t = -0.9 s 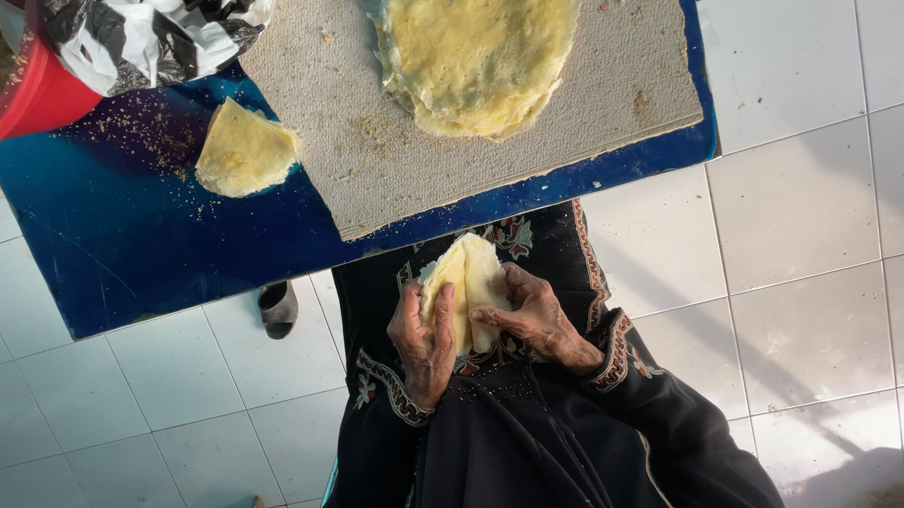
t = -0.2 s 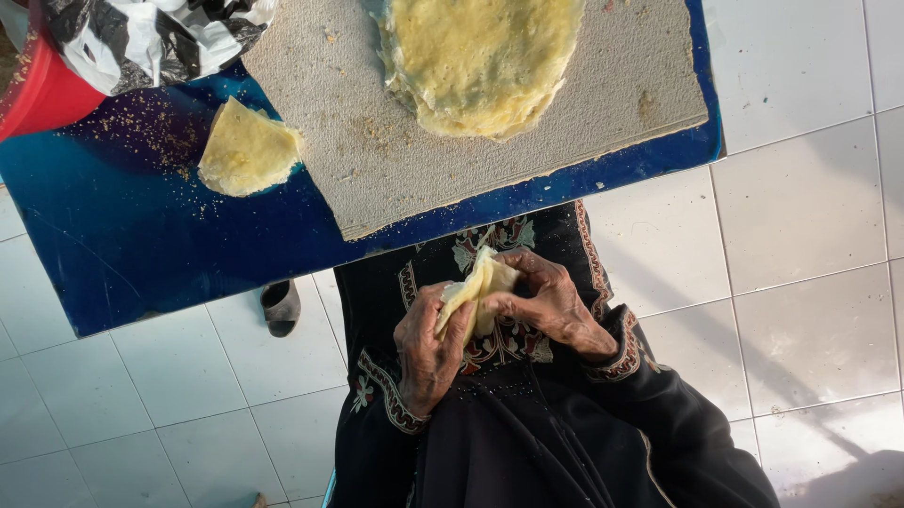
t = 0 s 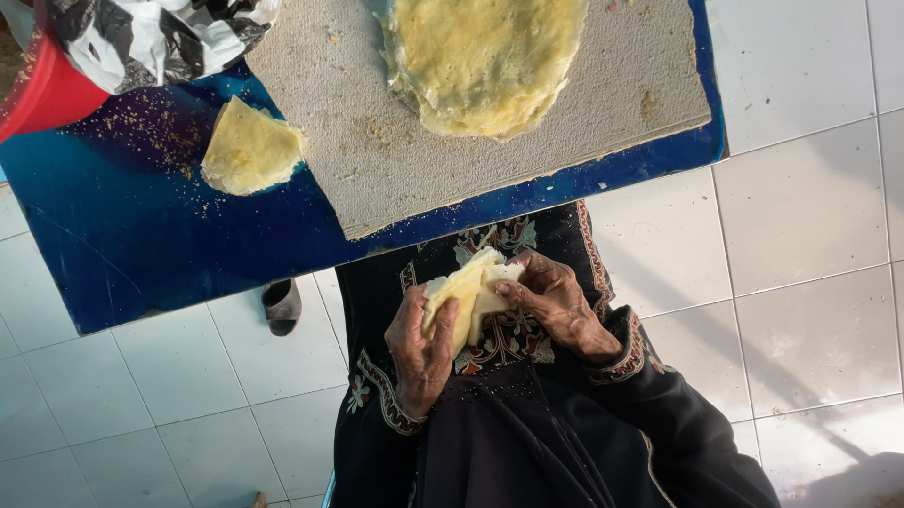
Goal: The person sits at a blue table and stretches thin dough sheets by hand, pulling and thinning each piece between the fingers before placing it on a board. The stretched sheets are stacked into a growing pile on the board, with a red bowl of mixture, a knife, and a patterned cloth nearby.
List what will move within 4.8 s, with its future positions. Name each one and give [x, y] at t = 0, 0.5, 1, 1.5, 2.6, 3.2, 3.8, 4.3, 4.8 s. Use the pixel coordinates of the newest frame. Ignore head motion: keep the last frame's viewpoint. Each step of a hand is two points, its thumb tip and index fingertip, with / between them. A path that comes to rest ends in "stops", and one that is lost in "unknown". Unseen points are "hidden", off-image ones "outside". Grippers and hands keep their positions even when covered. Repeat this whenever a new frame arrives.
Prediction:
small stack of round dough sheets: [455, 301] [450, 309] [427, 306] [429, 286] [437, 287] [468, 302] [512, 321] [496, 274] [499, 270]
thin yellow dough sheet: [494, 286] [498, 296] [502, 297] [588, 300] [477, 3] [482, 34] stops
left hand: [451, 298]/[445, 289] [436, 298]/[433, 286] [396, 291]/[401, 276] [395, 266]/[402, 253] [401, 261]/[412, 252] [425, 287]/[451, 265] [457, 311]/[483, 301] [460, 294]/[480, 279] [482, 306]/[497, 293]
right hand: [498, 285]/[500, 277] [508, 286]/[502, 282] [532, 278]/[523, 276] [617, 291]/[605, 287] [486, 116]/[480, 52] [540, 300]/[549, 256] [548, 309]/[543, 267] [486, 349]/[506, 301] [494, 332]/[511, 300]

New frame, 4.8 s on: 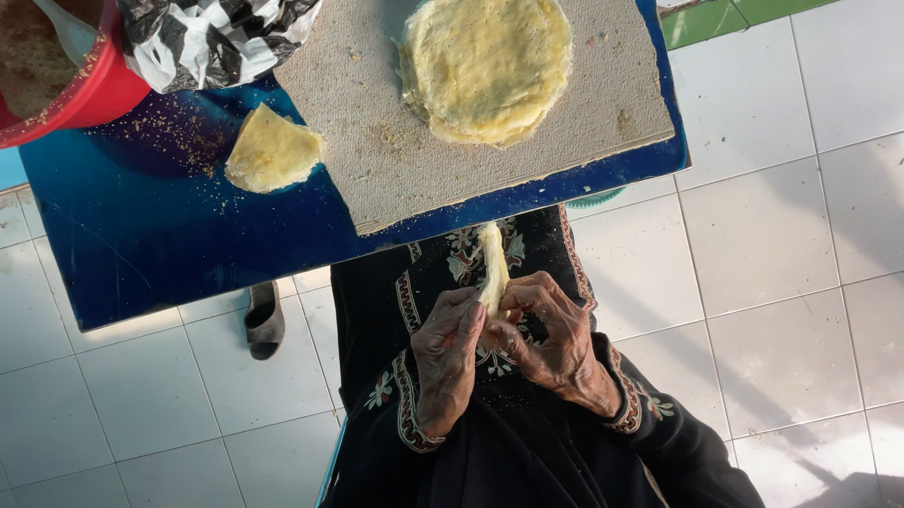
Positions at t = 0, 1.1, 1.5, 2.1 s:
small stack of round dough sheets: [493, 275] [500, 279] [503, 299] [495, 302]
left hand: [476, 311]/[490, 299] [493, 327]/[495, 309] [498, 345]/[497, 321] [479, 322]/[483, 321]
right hand: [490, 331]/[505, 302] [511, 317]/[505, 304] [512, 317]/[511, 299] [502, 333]/[502, 319]

